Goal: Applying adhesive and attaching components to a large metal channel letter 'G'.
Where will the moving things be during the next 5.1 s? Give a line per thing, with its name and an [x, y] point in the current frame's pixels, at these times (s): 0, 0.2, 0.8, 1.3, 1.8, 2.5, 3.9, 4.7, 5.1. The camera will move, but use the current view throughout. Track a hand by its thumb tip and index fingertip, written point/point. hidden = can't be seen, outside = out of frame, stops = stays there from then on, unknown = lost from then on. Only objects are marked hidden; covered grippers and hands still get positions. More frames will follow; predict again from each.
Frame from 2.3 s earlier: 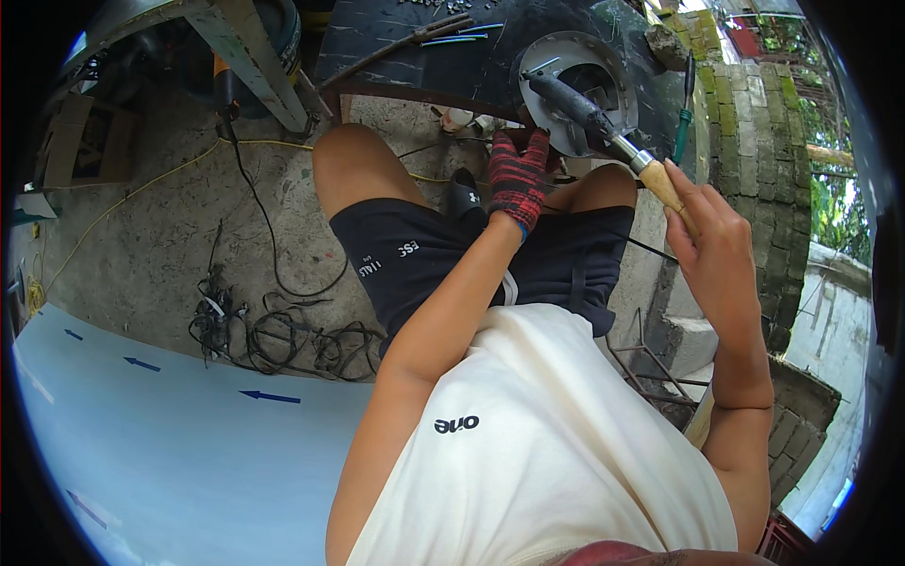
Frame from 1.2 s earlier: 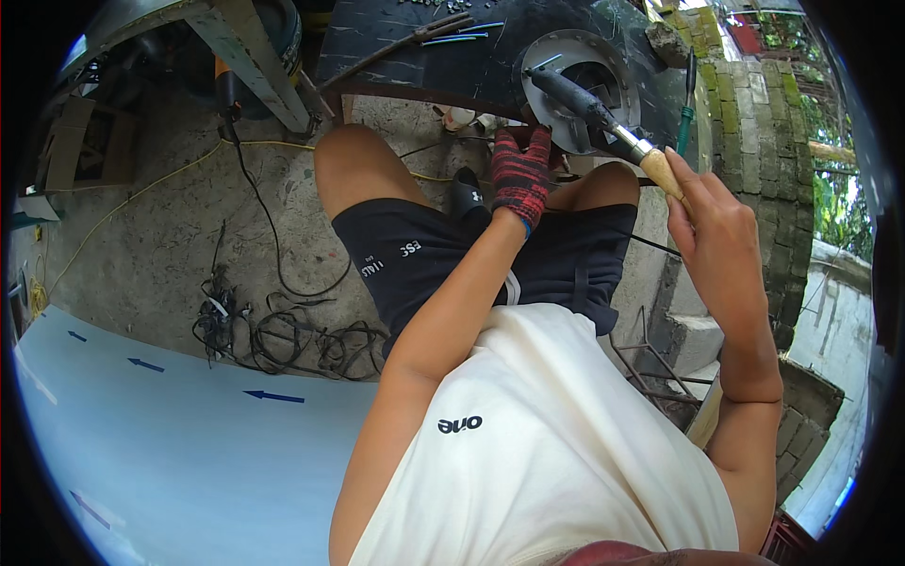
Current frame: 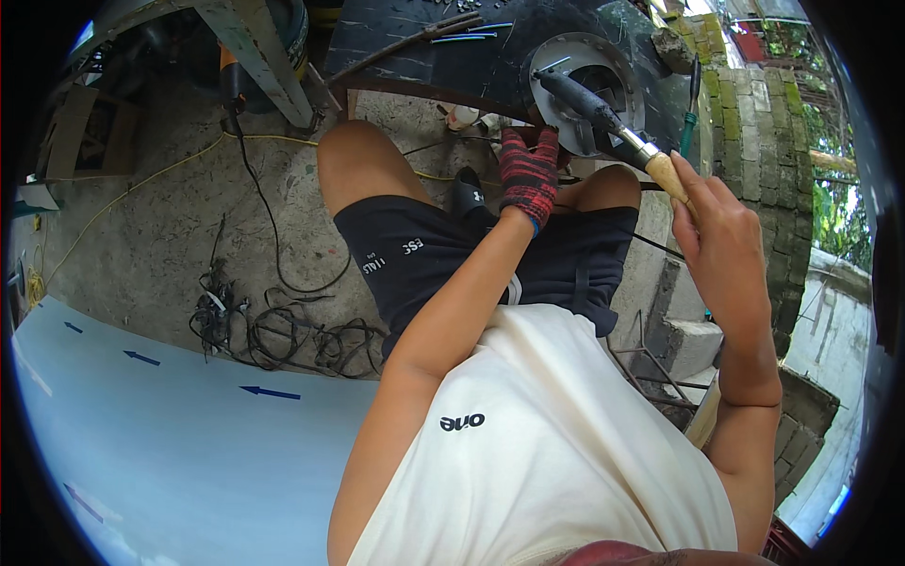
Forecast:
wooden-handled soldering iron: [632, 139] [629, 140] [631, 145] [719, 151] [694, 107] [678, 96] [694, 105] stops
left hand: [550, 128]/[540, 131] [550, 129]/[539, 130] [549, 129]/[539, 130] [488, 141]/[480, 140] [438, 131]/[434, 122] [473, 129]/[458, 117] [475, 93]/[461, 70] [473, 31]/[468, 18] [469, 27]/[456, 16]
right hand: [686, 205]/[676, 154] [683, 208]/[673, 157] [678, 215]/[676, 165] [725, 216]/[732, 189] [675, 149]/[695, 136] [652, 130]/[673, 121] [639, 160]/[642, 144] [639, 160]/[638, 145] [661, 136]/[661, 119]

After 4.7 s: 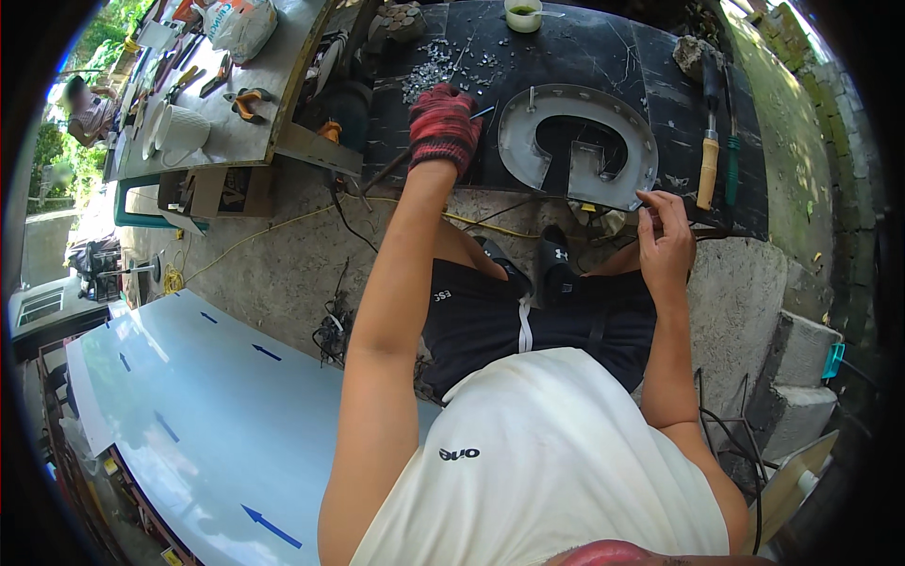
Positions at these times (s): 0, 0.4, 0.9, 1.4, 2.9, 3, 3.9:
small silver bolt: hidden hidden [461, 57] [539, 181] hidden hidden [525, 161]
left hand: [473, 118]/[468, 106] [477, 112]/[467, 103] [458, 69]/[454, 67] [526, 188]/[526, 176] [505, 182]/[497, 146] [503, 176]/[494, 140] [459, 222]/[452, 198]
right hand: [646, 211]/[643, 194] [650, 180]/[647, 160] [613, 151]/[605, 129] [540, 188]/[533, 174] outside outside [534, 163]/[533, 156]

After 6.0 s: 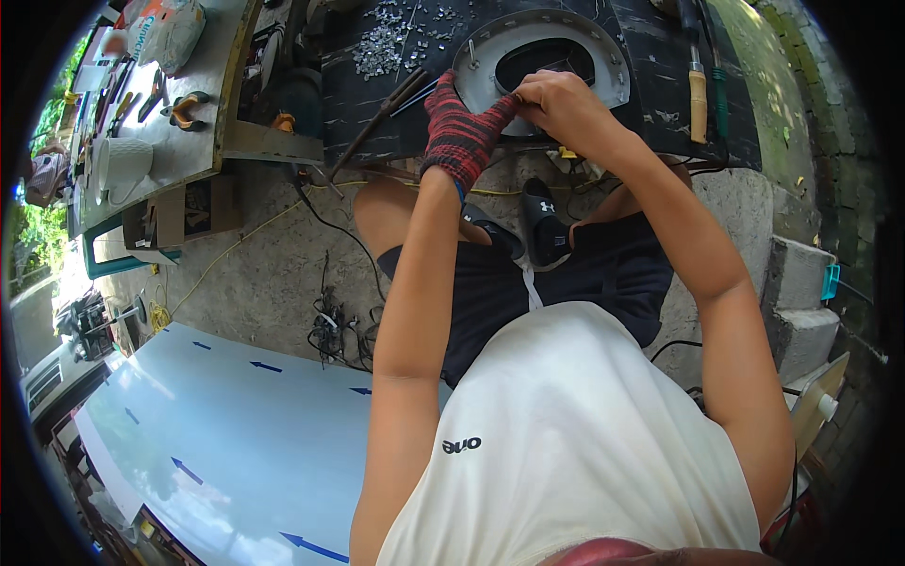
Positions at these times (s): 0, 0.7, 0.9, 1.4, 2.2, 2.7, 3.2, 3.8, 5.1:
small solder piece: hidden hidden hidden hidden hidden [405, 34] outside [526, 111] hidden
left hand: [520, 103]/[445, 73] [523, 107]/[446, 73] [526, 108]/[450, 73] [530, 110]/[455, 77] [536, 112]/[461, 75] [536, 112]/[462, 75] [537, 107]/[462, 75] [519, 103]/[450, 72] [527, 103]/[451, 69]
right hand: [516, 113]/[517, 101] [538, 62]/[525, 51] [527, 36]/[518, 25] [424, 22]/[415, 19] [418, 28]/[409, 29] [413, 34]/[407, 30] outside [534, 120]/[532, 107] [564, 95]/[563, 79]

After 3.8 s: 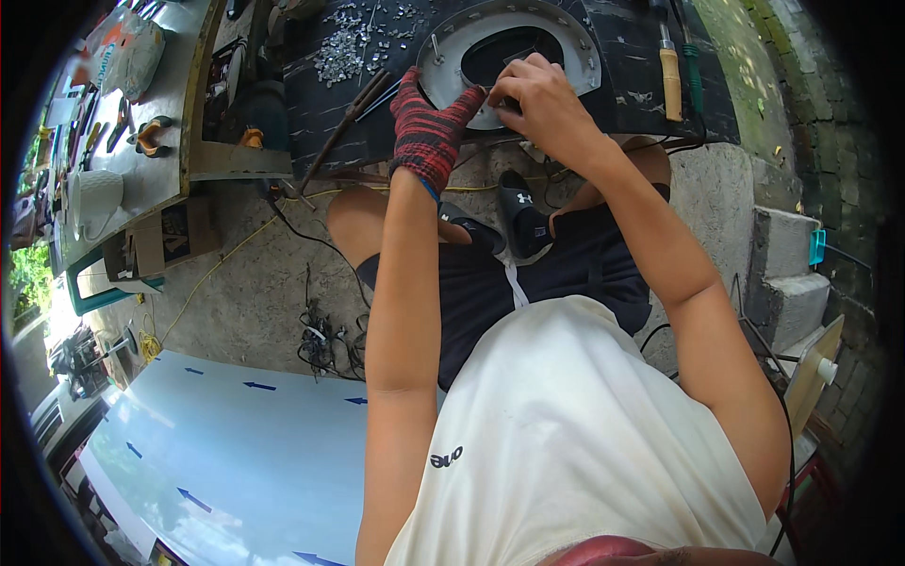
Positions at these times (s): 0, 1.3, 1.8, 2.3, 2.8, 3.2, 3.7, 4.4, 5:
wooden-handled soldering iron: [665, 37] [665, 37] [665, 37] [665, 37] [687, 36] [682, 110] [628, 166] [590, 176] [585, 178]
small silver bolt: [486, 95] [493, 92] [482, 96] [463, 102] [481, 92] [481, 89] [488, 88] hidden hidden
left hand: [485, 96]/[412, 72] [493, 95]/[413, 68] [482, 100]/[411, 72] [457, 101]/[399, 76] [479, 95]/[408, 71] [482, 93]/[408, 70] [491, 93]/[411, 69] stops
right hand: [502, 112]/[499, 99] [531, 83]/[529, 68] [691, 50]/[690, 40] [675, 69]/[684, 61] [684, 74]/[692, 70] [724, 180]/[723, 133] [688, 221]/[682, 177] [649, 227]/[644, 181] [646, 219]/[645, 184]

